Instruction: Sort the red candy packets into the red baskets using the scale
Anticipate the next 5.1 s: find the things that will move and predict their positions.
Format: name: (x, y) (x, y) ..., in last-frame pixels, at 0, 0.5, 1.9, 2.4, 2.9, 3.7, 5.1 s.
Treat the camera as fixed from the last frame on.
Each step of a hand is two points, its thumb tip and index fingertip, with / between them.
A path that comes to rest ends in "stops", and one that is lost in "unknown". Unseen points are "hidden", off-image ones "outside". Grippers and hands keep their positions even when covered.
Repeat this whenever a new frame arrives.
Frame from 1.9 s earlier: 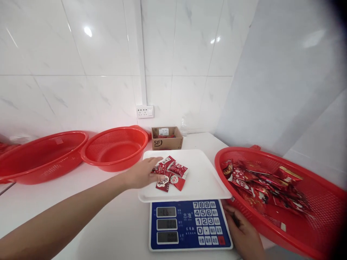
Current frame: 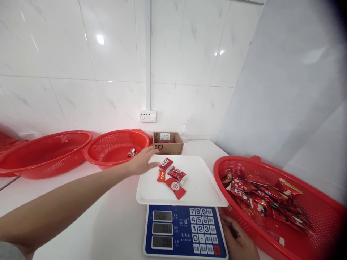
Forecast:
red candy packet with white label: (166, 163) (166, 163) (172, 170) (174, 171) hidden hidden hidden
left hand: (158, 161)/(159, 151) (191, 193)/(189, 176) (171, 179)/(174, 162) (180, 177)/(173, 172) (158, 148)/(152, 148) (149, 135)/(148, 133) (170, 162)/(170, 155)
right hand: (220, 221)/(217, 216) (220, 220)/(216, 215) (221, 220)/(217, 216) (221, 220)/(216, 217) (221, 220)/(216, 216) (227, 225)/(223, 220) (262, 199)/(259, 193)

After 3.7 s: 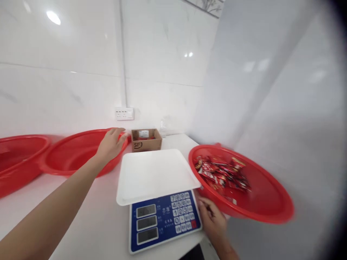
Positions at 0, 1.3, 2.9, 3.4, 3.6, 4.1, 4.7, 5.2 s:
red candy packet with pale lettering: hidden hidden hidden (221, 160) (187, 151) (154, 160) stops
left hand: (126, 134)/(125, 132) (150, 159)/(150, 152) (150, 163)/(151, 154) (151, 166)/(152, 156) (153, 168)/(153, 157) (156, 180)/(160, 164) stops
right hand: (200, 204)/(197, 201) (222, 177)/(221, 173) (220, 173)/(219, 169) (213, 162)/(213, 158) (194, 150)/(192, 138) (226, 176)/(225, 173) (222, 176)/(222, 174) (220, 181)/(220, 178)

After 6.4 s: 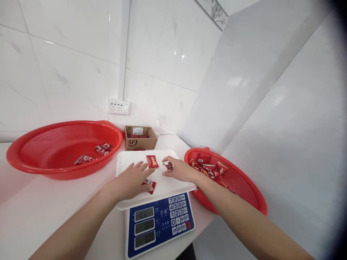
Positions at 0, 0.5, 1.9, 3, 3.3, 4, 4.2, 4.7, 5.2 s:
red candy packet with barcode: (150, 186) (146, 183) (145, 156) (147, 157) (149, 157) (147, 157) (148, 156) (149, 171) (146, 172)
dark red candy packet with white emblem: (188, 171) (168, 180) (173, 164) (175, 166) (175, 164) (181, 166) (181, 166) (165, 175) (156, 178)
maroon candy packet: (169, 165) (170, 164) (161, 169) stops
left hand: (151, 185)/(156, 171) (147, 182)/(146, 178) (148, 153)/(150, 149) (153, 156)/(153, 152) (153, 155)/(153, 153) (151, 153)/(147, 164) (151, 153)/(146, 165) (149, 176)/(155, 169) (143, 174)/(150, 169)
right hand: (162, 175)/(161, 163) (163, 171)/(163, 161) (168, 167)/(167, 164) (173, 162)/(170, 163) (173, 161)/(169, 162) (178, 159)/(173, 162) (179, 160)/(173, 162) (159, 176)/(156, 166) (160, 173)/(157, 162)

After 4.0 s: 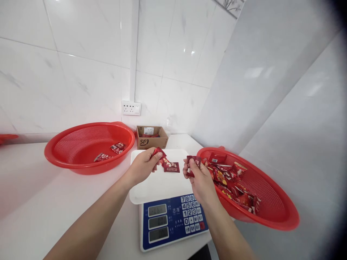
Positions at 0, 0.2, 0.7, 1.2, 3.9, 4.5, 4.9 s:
red candy packet with barcode: (159, 155) (159, 154) (161, 169) (158, 170) hidden hidden hidden
dark red candy packet with white emblem: (193, 165) (193, 165) (176, 173) (168, 176) (168, 180) stops
small red candy packet with white logo: hidden hidden hidden hidden hidden (219, 150) (178, 155)
large red packet with yellow characters: hidden hidden hidden hidden hidden (223, 169) (189, 182)
left hand: (162, 151)/(159, 162) (162, 151)/(157, 162) (161, 173)/(167, 167) (155, 172)/(161, 167) (162, 181)/(170, 168) (167, 177)/(170, 165) (170, 160)/(170, 151)
right hand: (190, 158)/(185, 161) (190, 158)/(185, 161) (170, 174)/(168, 164) (172, 171)/(168, 160) unknown

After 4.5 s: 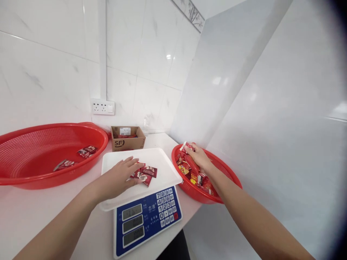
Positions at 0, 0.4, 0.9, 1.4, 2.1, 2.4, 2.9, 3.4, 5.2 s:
red candy packet with barcode: hidden hidden hidden hidden (130, 177) (131, 176) (126, 165) (120, 148) (102, 149)
small red candy packet with white logo: (188, 147) (150, 154) (153, 155) (150, 159) stops
large red packet with yellow characters: (191, 162) (161, 178) (161, 168) (160, 172) (163, 194) (166, 184) (166, 185) (163, 180) (124, 143)
left hand: (141, 177)/(144, 165) (142, 159)/(143, 150) (141, 175)/(147, 170) (130, 177)/(140, 177) (128, 180)/(135, 177) (128, 181)/(134, 175) (126, 166)/(130, 158) (125, 149)/(122, 134) (119, 142)/(123, 139)
right hand: (184, 146)/(184, 148) (145, 160)/(146, 149) (151, 155)/(149, 154) (148, 159)/(148, 153) (142, 189)/(145, 183) (150, 174)/(153, 171) (151, 178)/(154, 174) (149, 166)/(150, 168) unknown

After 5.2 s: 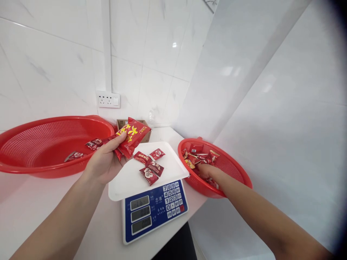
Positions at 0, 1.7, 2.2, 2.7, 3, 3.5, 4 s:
white and red candy packet: hidden hidden hidden (189, 149) (164, 152) (132, 174) (127, 171)
left hand: (126, 135)/(131, 131) (130, 138)/(136, 135) (130, 138)/(134, 134) (129, 137)/(135, 133) (129, 137)/(138, 135) (125, 135)/(132, 132) (125, 135)/(129, 133)

